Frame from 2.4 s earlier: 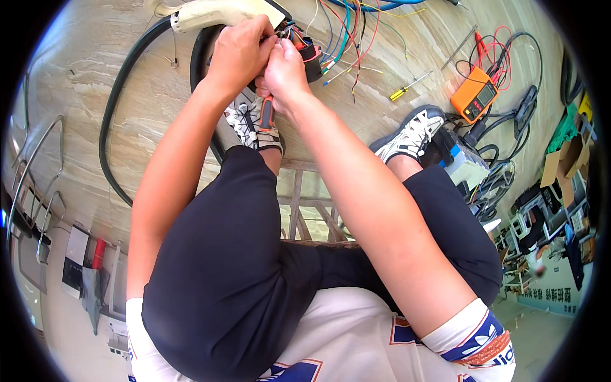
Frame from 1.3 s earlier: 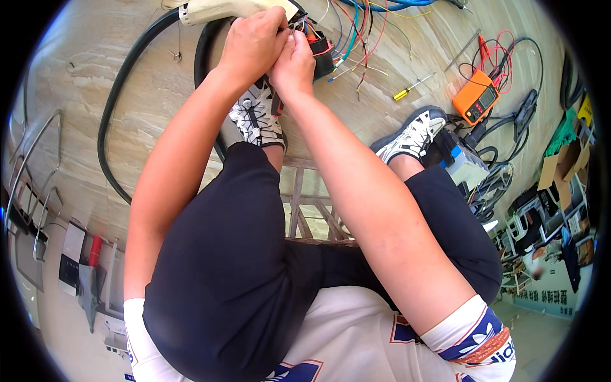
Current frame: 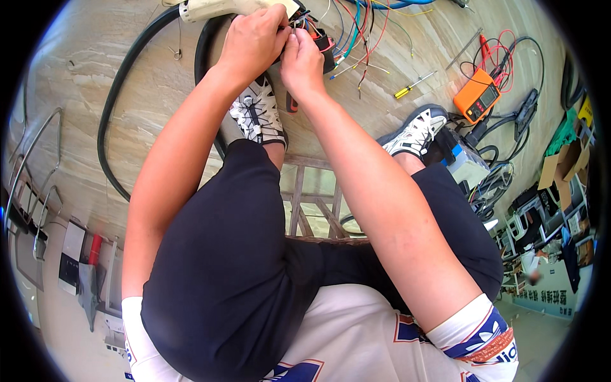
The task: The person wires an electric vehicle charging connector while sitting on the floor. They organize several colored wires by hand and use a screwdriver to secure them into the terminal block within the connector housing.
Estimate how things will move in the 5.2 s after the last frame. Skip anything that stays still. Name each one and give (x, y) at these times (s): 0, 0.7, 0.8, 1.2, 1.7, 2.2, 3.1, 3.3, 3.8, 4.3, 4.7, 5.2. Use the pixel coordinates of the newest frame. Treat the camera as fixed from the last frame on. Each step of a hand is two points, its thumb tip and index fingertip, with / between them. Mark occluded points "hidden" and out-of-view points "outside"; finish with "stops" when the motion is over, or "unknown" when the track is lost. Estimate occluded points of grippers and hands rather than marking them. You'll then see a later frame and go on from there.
orange and black screwdriver: (291, 99) (259, 90) (255, 83) (258, 60) (255, 51) (255, 47) (260, 49) (261, 50) (260, 48) (273, 38) (266, 36) (265, 39)
left hand: (290, 28)/(281, 22) (273, 34)/(261, 21) (268, 51)/(254, 41) (253, 72)/(245, 64) (257, 58)/(245, 55) (252, 54)/(249, 68) (255, 51)/(255, 69) (261, 53)/(257, 70) (263, 56)/(253, 46) (276, 44)/(272, 33) (263, 37)/(256, 35) (267, 45)/(262, 31)
right hand: (291, 36)/(288, 42) (287, 30)/(276, 33) (287, 30)/(277, 34) (283, 31)/(274, 32) (304, 26)/(309, 8) (304, 24)/(310, 10) (302, 24)/(307, 10) (302, 23)/(308, 10) (302, 23)/(307, 10) (301, 21)/(306, 11) (307, 21)/(311, 9) (311, 19)/(312, 15)

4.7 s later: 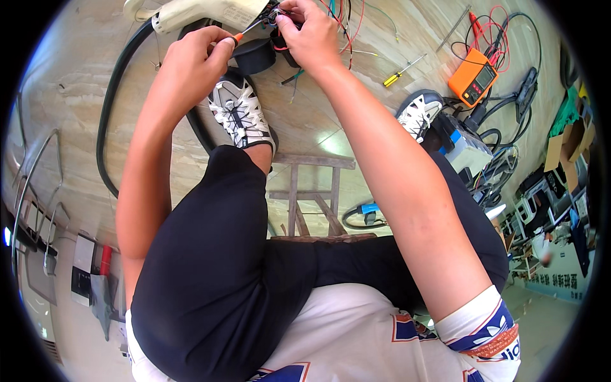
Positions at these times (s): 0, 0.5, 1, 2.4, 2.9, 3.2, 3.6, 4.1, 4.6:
orange and black screwdriver: (235, 40) (231, 44) (238, 46) hidden hidden hidden (331, 9) (321, 6) hidden
left hand: (230, 42)/(226, 40) (235, 49)/(228, 36) (239, 57)/(233, 45) outside outside outside (265, 35)/(264, 22) (265, 32)/(266, 17) (270, 22)/(268, 11)
right hand: (277, 17)/(282, 5) (283, 15)/(284, 11) (284, 15)/(283, 11) (280, 11)/(284, 1) outside outside outside outside outside

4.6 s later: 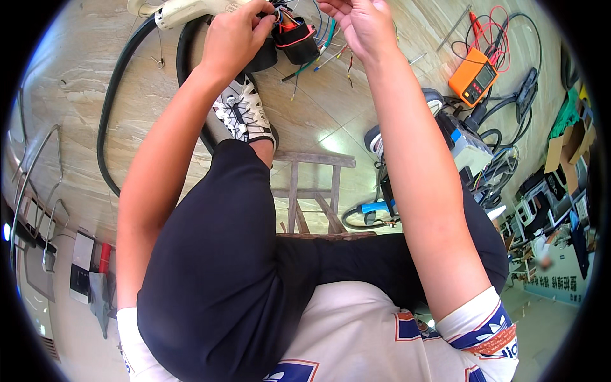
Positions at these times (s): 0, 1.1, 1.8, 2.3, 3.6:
left hand: (273, 19)/(271, 8) (269, 2)/outside (270, 5)/outside stops

